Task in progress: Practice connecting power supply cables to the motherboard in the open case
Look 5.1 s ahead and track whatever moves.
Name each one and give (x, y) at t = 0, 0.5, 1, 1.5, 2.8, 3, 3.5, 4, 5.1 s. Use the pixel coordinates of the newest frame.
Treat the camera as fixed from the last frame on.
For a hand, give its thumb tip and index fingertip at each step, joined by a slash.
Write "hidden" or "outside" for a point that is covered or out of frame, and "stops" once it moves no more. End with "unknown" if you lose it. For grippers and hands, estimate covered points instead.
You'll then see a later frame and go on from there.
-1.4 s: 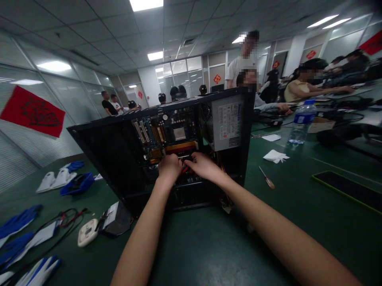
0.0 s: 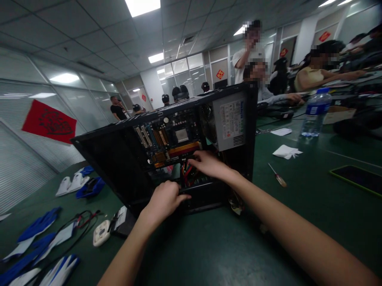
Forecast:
multicolored power cable bundle with black connector: (187, 168) (189, 168) (189, 170) (190, 171) (191, 169) (190, 169) (189, 167) (185, 164) (197, 173)
left hand: (189, 197)/(178, 198) (179, 160)/(177, 166) (186, 164)/(185, 170) (186, 165)/(185, 170) (183, 162)/(181, 166) (182, 162)/(180, 166) (184, 163)/(180, 165) (182, 168)/(190, 165) (193, 170)/(192, 175)
right hand: (188, 161)/(192, 164) (193, 153)/(190, 157) (189, 159)/(188, 162) (190, 159)/(189, 161) (197, 162)/(196, 165) (197, 162)/(196, 164) (193, 156)/(193, 158) (182, 165)/(179, 167) (201, 183)/(198, 182)

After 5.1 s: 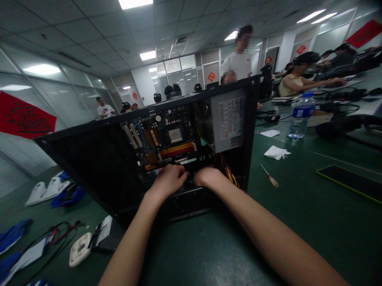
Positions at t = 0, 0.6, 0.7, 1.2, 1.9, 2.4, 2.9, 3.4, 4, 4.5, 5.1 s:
multicolored power cable bundle with black connector: (191, 176) (184, 174) (183, 172) (177, 181) (172, 203) (158, 195) (174, 156) (178, 159) (185, 159) (185, 161) (180, 160)
left hand: (187, 173)/(186, 178) (184, 169)/(184, 176) (182, 164)/(182, 172) (163, 148)/(167, 152) (163, 197)/(166, 193) (158, 164)/(155, 172) (161, 162)/(164, 139) (166, 153)/(170, 144) (170, 155)/(169, 141) (172, 155)/(168, 143) (174, 148)/(177, 144)
right hand: (196, 187)/(193, 186) (186, 177)/(185, 176) (184, 172)/(183, 172) (180, 142)/(186, 159) (185, 128)/(191, 155) (146, 188)/(162, 202) (166, 139)/(170, 181) (176, 138)/(173, 155) (175, 134)/(182, 149) (171, 139)/(179, 147) (173, 139)/(179, 146)

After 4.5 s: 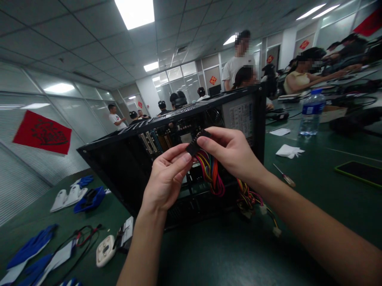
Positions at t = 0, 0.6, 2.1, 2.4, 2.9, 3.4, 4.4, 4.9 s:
multicolored power cable bundle with black connector: (206, 160) (200, 160) (202, 162) (194, 170) (195, 175) (195, 175) (195, 174) (196, 172)
left hand: (194, 155)/(188, 146) (194, 150)/(195, 146) (197, 163)/(204, 164) (186, 160)/(190, 172) (190, 168)/(190, 176) stops
right hand: (196, 141)/(199, 149) (195, 142)/(197, 148) (192, 145)/(197, 154) (189, 152)/(193, 153) (194, 160)/(203, 165) (194, 162)/(201, 167) (193, 165)/(196, 168) (195, 163)/(195, 167)

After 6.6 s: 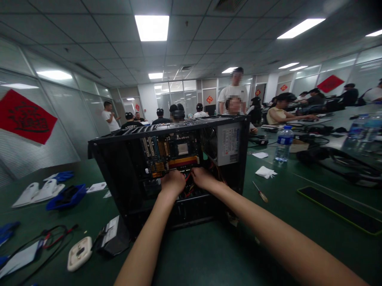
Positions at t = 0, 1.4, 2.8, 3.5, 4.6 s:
multicolored power cable bundle with black connector: (189, 181) (189, 183) (187, 183) (193, 187) (181, 184)
left hand: (182, 174)/(180, 179) (185, 175)/(182, 181) (185, 180)/(182, 184) (189, 177)/(187, 184) (176, 151)/(177, 160)
right hand: (193, 173)/(191, 177) (191, 174)/(191, 180) (188, 183)/(189, 188) (194, 189)/(194, 188) (187, 158)/(190, 177)

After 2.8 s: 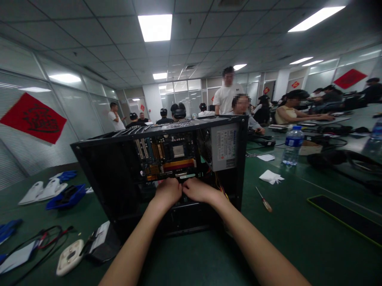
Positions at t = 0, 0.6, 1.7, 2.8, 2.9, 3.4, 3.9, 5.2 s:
multicolored power cable bundle with black connector: (182, 189) (188, 194) (167, 194) (165, 197) (165, 198) (166, 198) (165, 197) (195, 175)
left hand: (180, 185)/(177, 189) (184, 183)/(182, 190) (162, 158)/(164, 167) (105, 176)/(136, 178) (103, 179)/(136, 183) (118, 172)/(146, 180) (118, 170)/(151, 176) (190, 176)/(190, 186)
right hand: (183, 189)/(185, 194) (189, 196)/(190, 194) (175, 164)/(180, 185) (160, 185)/(155, 181) (158, 187)/(152, 184) (160, 187)/(155, 184) (160, 187)/(154, 181) (182, 160)/(184, 150)

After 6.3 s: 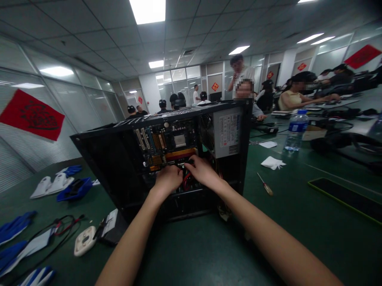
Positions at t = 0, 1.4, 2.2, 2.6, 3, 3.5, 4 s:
left hand: (182, 171)/(180, 177) (182, 167)/(178, 169) (186, 171)/(181, 177) stops
right hand: (186, 164)/(187, 162) (188, 163)/(183, 163) (193, 166)/(192, 167) (192, 168)/(192, 169) stops

